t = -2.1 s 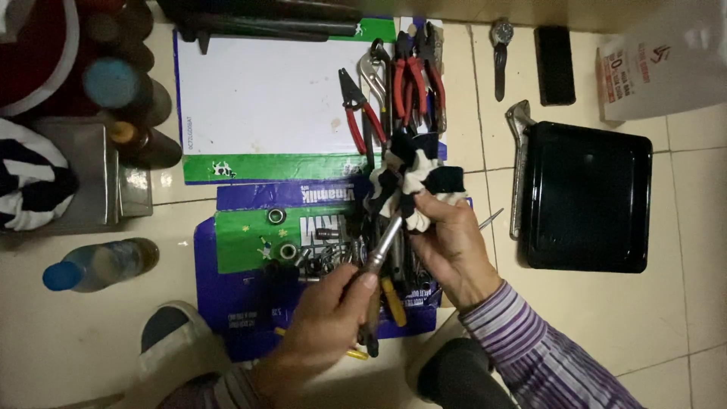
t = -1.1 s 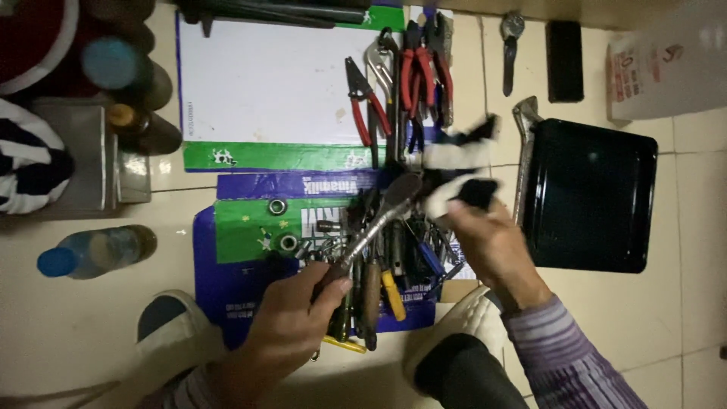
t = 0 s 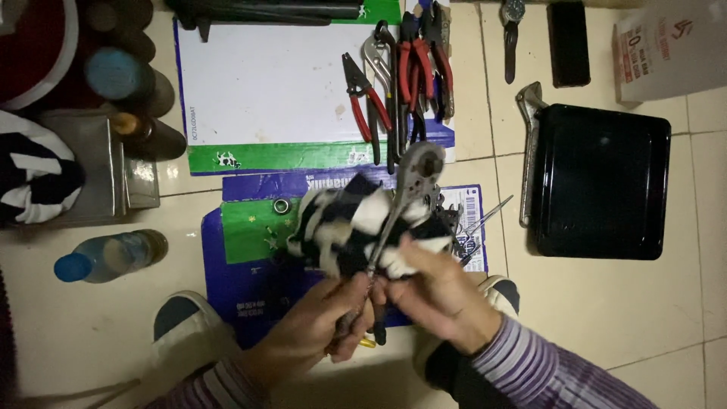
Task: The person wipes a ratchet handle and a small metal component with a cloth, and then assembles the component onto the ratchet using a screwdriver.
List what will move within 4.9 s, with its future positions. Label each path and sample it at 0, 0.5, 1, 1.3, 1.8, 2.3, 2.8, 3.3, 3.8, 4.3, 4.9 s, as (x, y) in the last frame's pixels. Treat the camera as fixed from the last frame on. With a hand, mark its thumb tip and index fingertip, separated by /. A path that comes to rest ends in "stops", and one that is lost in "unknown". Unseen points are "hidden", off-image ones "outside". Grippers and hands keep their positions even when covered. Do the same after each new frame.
steel ratchet wrench: (384, 236) (354, 263) (311, 247) (302, 245) (284, 235) outside hidden hidden hidden hidden hidden
black and white striped rag: (363, 225) (370, 260) (368, 286) (348, 284) (366, 298) outside hidden hidden hidden outside hidden
left hand: (366, 274)/(378, 312) (344, 232)/(367, 229) (283, 200)/(318, 211) (282, 199)/(310, 206) (262, 177)/(287, 199) outside/(294, 355) unknown
right hand: (399, 241)/(365, 234) (352, 269)/(391, 293) (356, 299)/(367, 305) (334, 303)/(328, 291) (350, 314)/(354, 296) outside/(415, 408) unknown

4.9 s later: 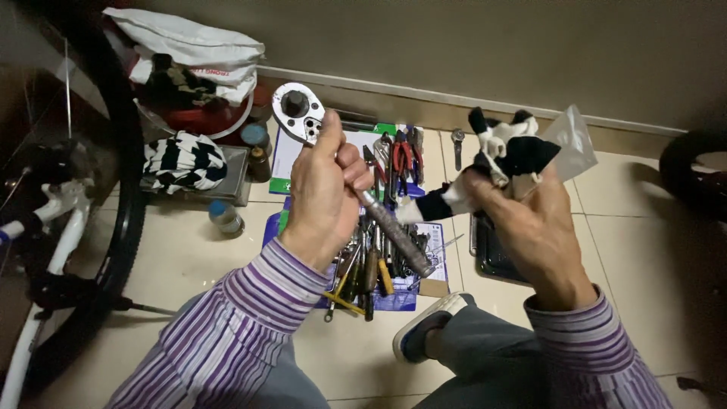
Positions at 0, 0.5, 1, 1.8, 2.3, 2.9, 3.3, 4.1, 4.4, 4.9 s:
steel ratchet wrench: (352, 182) (388, 212) (363, 205) (382, 222) (377, 212) (382, 206) (375, 207) (332, 187) (327, 182) (324, 183)
black and white striped rag: (500, 157) (471, 176) (506, 163) (453, 204) (458, 180) (426, 222) (419, 235) (403, 219) (410, 208) (421, 221)
left hand: (328, 114)/(339, 145) (447, 184)/(431, 177) (421, 181)/(410, 161) (446, 209)/(431, 200) (419, 195)/(415, 194) (426, 201)/(421, 195) (409, 211)/(411, 204) (369, 185)/(367, 181) (374, 174)/(367, 163) (384, 170)/(368, 159)
right hand: (463, 174)/(483, 152) (456, 208)/(453, 178) (566, 144)/(520, 133) (516, 147)/(471, 164) (487, 150)/(470, 143) (433, 191)/(427, 185) (432, 197)/(426, 191) (427, 223)/(421, 223) (460, 187)/(446, 191) (445, 192)/(431, 186)

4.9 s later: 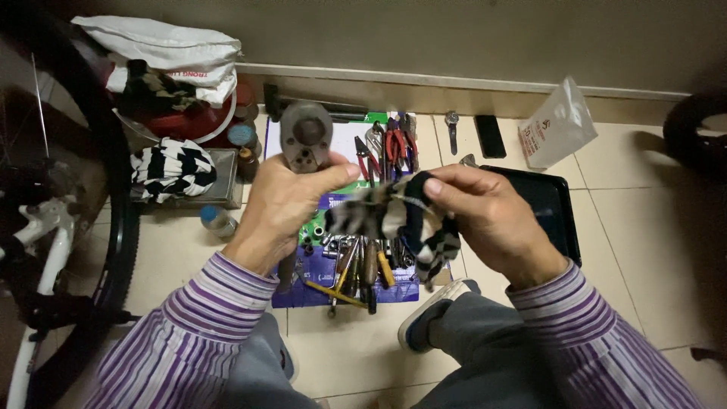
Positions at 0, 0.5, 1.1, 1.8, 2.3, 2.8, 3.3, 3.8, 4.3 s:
steel ratchet wrench: (298, 187) (348, 229) (347, 217) (323, 198) (321, 193) (345, 214) (332, 195) (321, 197) (312, 178)
black and white striped rag: (403, 218) (409, 233) (396, 232) (397, 181) (400, 176) (427, 203) (399, 199) (395, 226) (354, 234)
left hand: (359, 168)/(343, 157) (400, 197)/(388, 226) (392, 196)/(379, 207) (350, 148)/(344, 163) (343, 138)/(352, 134) (384, 188)/(383, 187) (372, 156)/(368, 161) (344, 143)/(343, 149) (296, 122)/(316, 135)
right hand: (426, 186)/(411, 180) (425, 180)/(408, 192) (400, 210)/(393, 202) (468, 165)/(465, 163) (466, 142)/(467, 144) (485, 146)/(484, 139) (417, 201)/(414, 169) (419, 171)/(395, 187) (356, 243)/(372, 220)

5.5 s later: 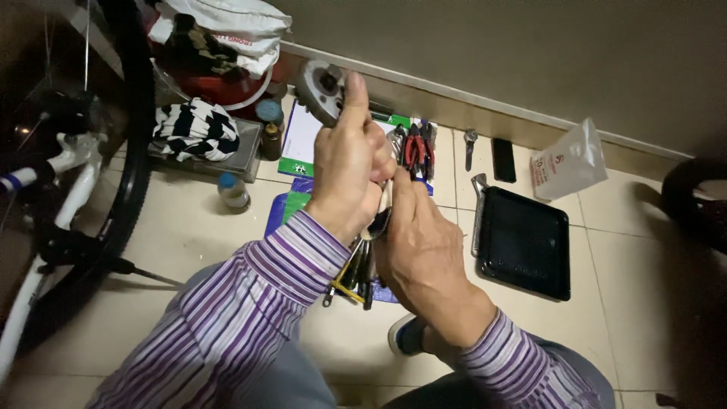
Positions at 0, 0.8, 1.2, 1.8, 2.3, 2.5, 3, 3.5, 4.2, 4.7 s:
steel ratchet wrench: (363, 159) (351, 157) (355, 188) (389, 199) (359, 159) (363, 155) (349, 152) (347, 154) (342, 152) (363, 165)
black and white striped rag: (382, 214) (414, 227) (472, 162) (412, 219) (398, 226) (396, 220) (386, 230) (384, 227) (372, 212) (397, 250)
left hand: (359, 80)/(360, 135) (338, 68)/(343, 117) (371, 99)/(383, 136) (387, 112)/(395, 154) (343, 80)/(358, 128) (356, 76)/(360, 130) (339, 71)/(346, 121) (335, 74)/(347, 116) (338, 73)/(340, 126) (359, 76)/(356, 133)
right hand: (382, 233)/(398, 174) (442, 200)/(425, 207) (503, 133)/(496, 128) (422, 222)/(404, 181) (395, 244)/(413, 199) (372, 232)/(395, 203) (374, 249)/(392, 211) (374, 248)/(382, 220) (379, 239)/(386, 201) (370, 261)/(384, 226)

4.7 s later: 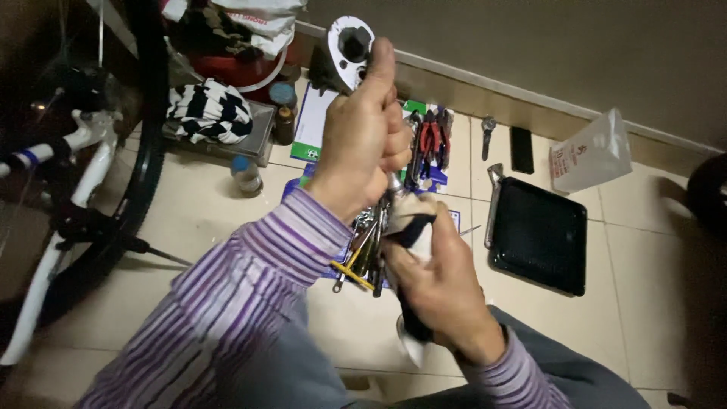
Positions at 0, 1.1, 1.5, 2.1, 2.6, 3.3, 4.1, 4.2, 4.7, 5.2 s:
steel ratchet wrench: (381, 148) (344, 131) (350, 128) (403, 141) (459, 172) (495, 190) (479, 204) (476, 203) (479, 219) (476, 221)
black and white striped rag: (411, 239) (404, 264) (401, 246) (420, 249) (503, 192) (500, 204) (513, 202) (520, 202) (571, 170) (564, 173)
left hand: (380, 51)/(375, 113) (330, 24)/(333, 76) (339, 29)/(343, 82) (427, 172)/(423, 164) (443, 203)/(442, 158) (474, 222)/(457, 238) (466, 234)/(447, 254) (458, 233)/(435, 241) (460, 250)/(433, 245) (457, 249)/(430, 248)
right hand: (383, 248)/(399, 214) (445, 226)/(445, 200) (429, 230)/(406, 201) (431, 221)/(418, 196) (557, 178)/(517, 154) (491, 192)/(488, 169) (523, 170)/(508, 165) (554, 174)/(536, 166) (550, 162)/(565, 155) (541, 167)/(554, 156)

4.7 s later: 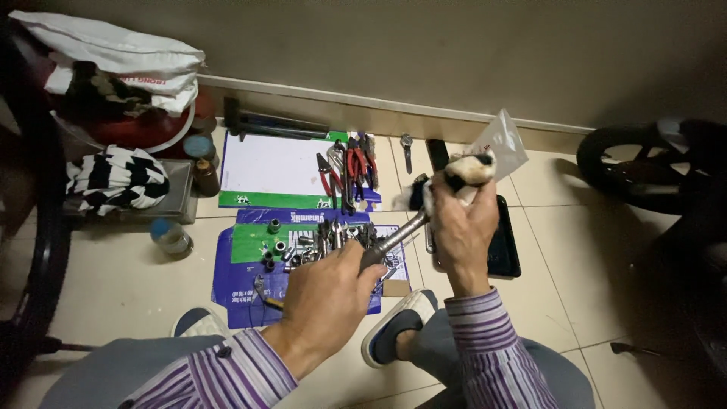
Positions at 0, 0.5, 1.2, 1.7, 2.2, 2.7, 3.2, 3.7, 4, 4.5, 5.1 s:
steel ratchet wrench: (398, 236) (396, 239) (395, 240) (391, 241) (385, 227) (396, 240) (394, 245) (396, 246) (395, 249) (394, 245) (401, 246)
black and white striped rag: (460, 178) (457, 182) (460, 177) (452, 185) (449, 205) (481, 202) (469, 206) (475, 209) (467, 211) (462, 203) (476, 204)
left hand: (386, 270)/(362, 271) (385, 269)/(361, 274) (385, 272)/(361, 280) (380, 265)/(362, 283) (370, 247)/(372, 276) (382, 252)/(380, 285) (382, 257)/(377, 288) (382, 262)/(379, 291) (379, 262)/(375, 294) (384, 257)/(377, 291) (386, 257)/(382, 292)
right hand: (442, 175)/(453, 166) (438, 180)/(447, 168) (437, 185)/(445, 174) (429, 190)/(443, 172) (436, 199)/(434, 196) (450, 194)/(479, 195) (446, 200)/(462, 192) (444, 213)/(449, 203) (440, 205)/(445, 207) (450, 206)/(457, 203) (457, 215)/(458, 216)

